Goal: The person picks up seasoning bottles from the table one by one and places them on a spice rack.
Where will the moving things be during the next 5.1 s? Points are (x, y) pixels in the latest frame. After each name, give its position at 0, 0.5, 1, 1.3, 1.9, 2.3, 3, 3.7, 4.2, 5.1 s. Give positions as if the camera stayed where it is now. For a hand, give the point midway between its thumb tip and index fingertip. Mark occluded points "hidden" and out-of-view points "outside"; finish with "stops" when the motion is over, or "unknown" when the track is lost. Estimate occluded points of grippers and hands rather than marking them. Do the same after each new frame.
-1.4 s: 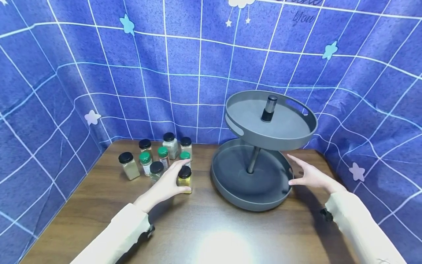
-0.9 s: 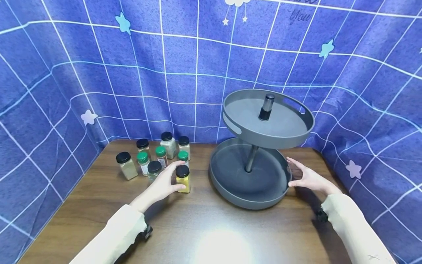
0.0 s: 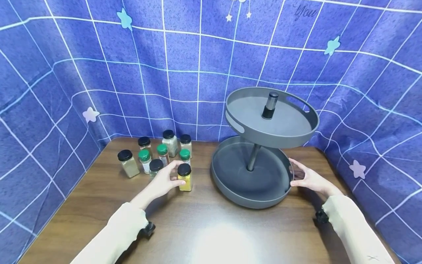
black-lidded jar of yellow spice: (185, 177) (185, 176) (187, 171) (190, 165) (198, 152) (208, 145) (220, 141) (223, 150) stops
left hand: (181, 173) (180, 171) (184, 166) (187, 159) (194, 146) (203, 140) (216, 136) (218, 146) stops

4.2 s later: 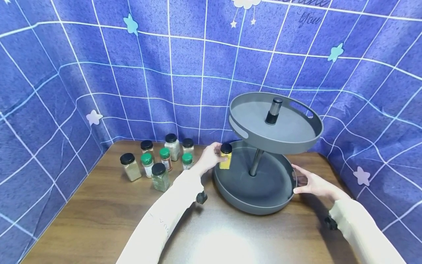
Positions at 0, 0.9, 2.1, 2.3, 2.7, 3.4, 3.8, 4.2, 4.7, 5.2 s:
left hand: (221, 153) (221, 152) (212, 140) (206, 139) (190, 143) (163, 154) (155, 160) (151, 167) (154, 172) (156, 173)

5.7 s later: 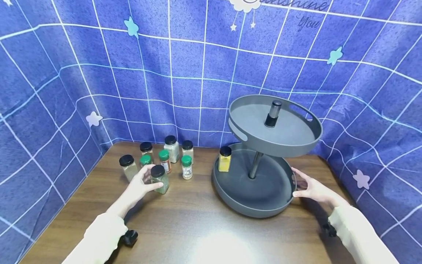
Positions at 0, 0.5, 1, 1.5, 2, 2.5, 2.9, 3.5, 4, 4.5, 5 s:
black-lidded jar of green herbs: (160, 179) (160, 179) (163, 173) (167, 164) (173, 159) (180, 153) (187, 151) (201, 150) (212, 153) (221, 157) (226, 167)
left hand: (155, 175) (156, 174) (159, 168) (163, 160) (169, 155) (176, 148) (184, 146) (199, 146) (210, 148) (219, 153) (224, 162)

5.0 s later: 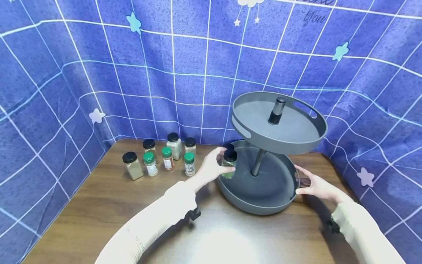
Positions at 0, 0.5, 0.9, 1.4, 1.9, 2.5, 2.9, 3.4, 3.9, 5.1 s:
left hand: (227, 160) (224, 164) (223, 165) (221, 162) (211, 153) (192, 153) (184, 156) stops

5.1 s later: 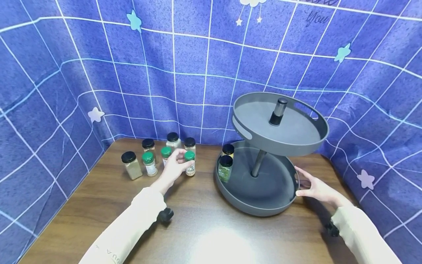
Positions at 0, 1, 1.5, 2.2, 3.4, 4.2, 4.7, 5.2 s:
green-capped bottle with white label: (190, 164) (200, 161) (212, 162) (229, 170) (231, 180) (229, 181) (227, 178) (227, 178)
left hand: (186, 158) (197, 154) (209, 155) (226, 164) (227, 176) (224, 177) (217, 179) unknown

